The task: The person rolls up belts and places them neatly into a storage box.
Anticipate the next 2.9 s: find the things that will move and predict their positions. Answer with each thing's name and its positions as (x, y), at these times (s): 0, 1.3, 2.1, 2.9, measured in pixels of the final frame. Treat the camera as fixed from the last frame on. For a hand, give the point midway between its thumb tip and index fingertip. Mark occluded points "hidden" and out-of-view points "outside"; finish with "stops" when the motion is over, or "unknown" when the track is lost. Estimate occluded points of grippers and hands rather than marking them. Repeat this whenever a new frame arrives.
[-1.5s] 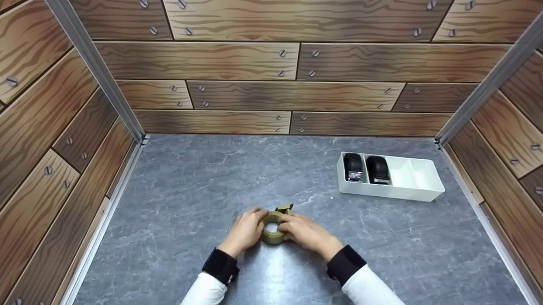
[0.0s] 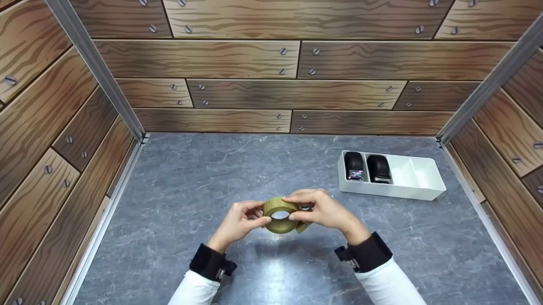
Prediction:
olive green belt: (281, 214) (320, 202) (406, 158) (399, 165)
left hand: (279, 215) (274, 211) (262, 222) (263, 224)
right hand: (295, 211) (329, 197) (414, 155) (404, 167)

